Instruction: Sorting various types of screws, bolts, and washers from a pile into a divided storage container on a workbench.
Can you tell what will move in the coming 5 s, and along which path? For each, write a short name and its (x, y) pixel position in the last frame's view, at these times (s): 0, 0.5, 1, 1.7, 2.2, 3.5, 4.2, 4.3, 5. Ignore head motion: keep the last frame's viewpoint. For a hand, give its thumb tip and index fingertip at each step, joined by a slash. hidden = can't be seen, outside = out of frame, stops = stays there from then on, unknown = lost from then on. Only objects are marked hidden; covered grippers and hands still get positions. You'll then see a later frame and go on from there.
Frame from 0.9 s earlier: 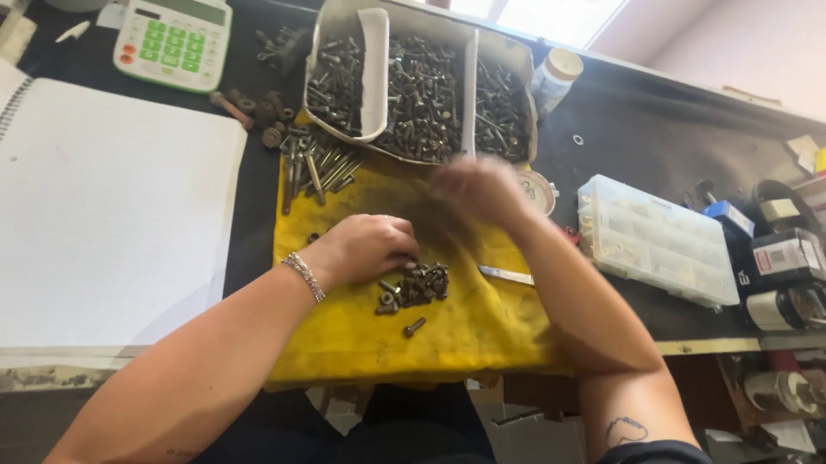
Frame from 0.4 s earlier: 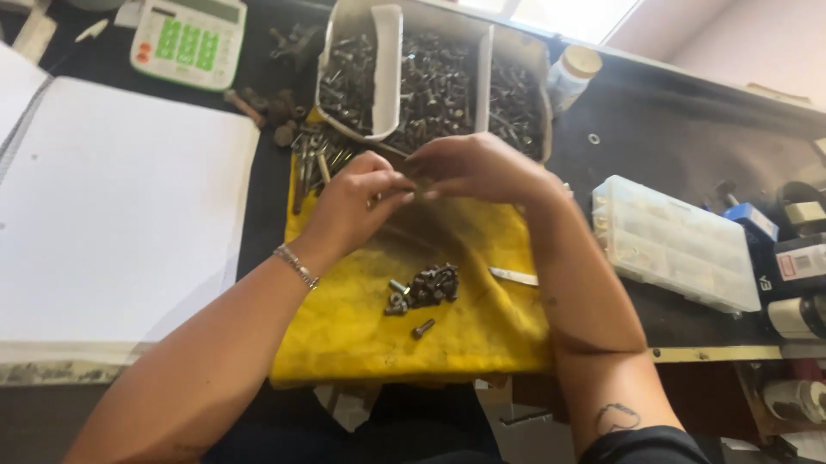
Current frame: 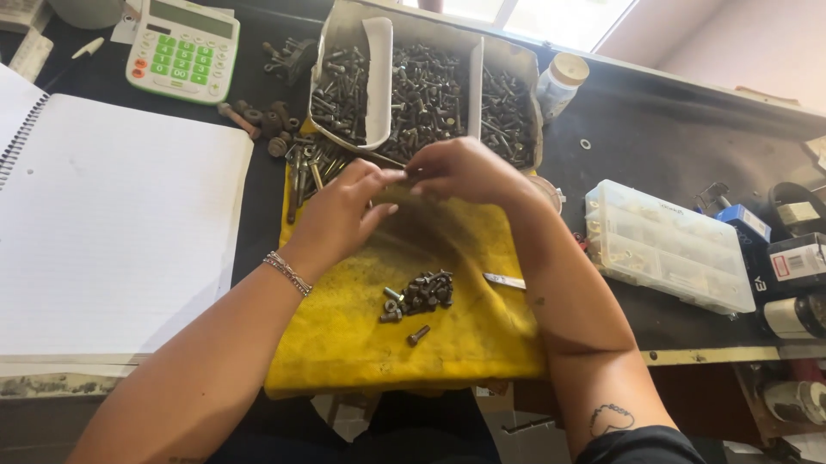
small dark screw: (408, 175) (444, 132) hidden hidden hidden hidden hidden hidden hidden
left hand: (393, 212)/(399, 183) (398, 260)/(402, 242) (397, 289)/(401, 263) (401, 278)/(397, 268) (395, 303)/(393, 287) (448, 73)/(446, 65) (418, 263)/(418, 253) (410, 271)/(408, 262) (453, 70)/(443, 76)
right hand: (417, 196)/(407, 171) (450, 138)/(445, 122) (447, 200)/(445, 183) (448, 309)/(430, 266) (447, 266)/(441, 238) (453, 248)/(448, 237) stops

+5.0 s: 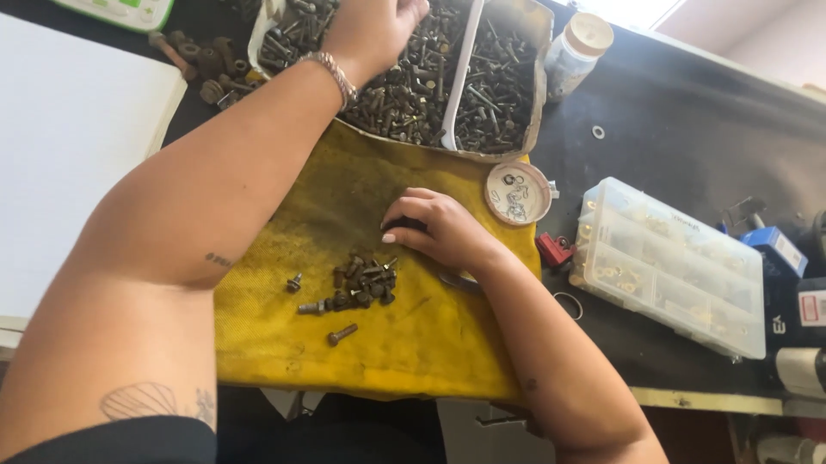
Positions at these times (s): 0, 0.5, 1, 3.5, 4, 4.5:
left hand: (422, 17)/(411, 25) (298, 294)/(305, 275) (343, 192)/(341, 189) unknown

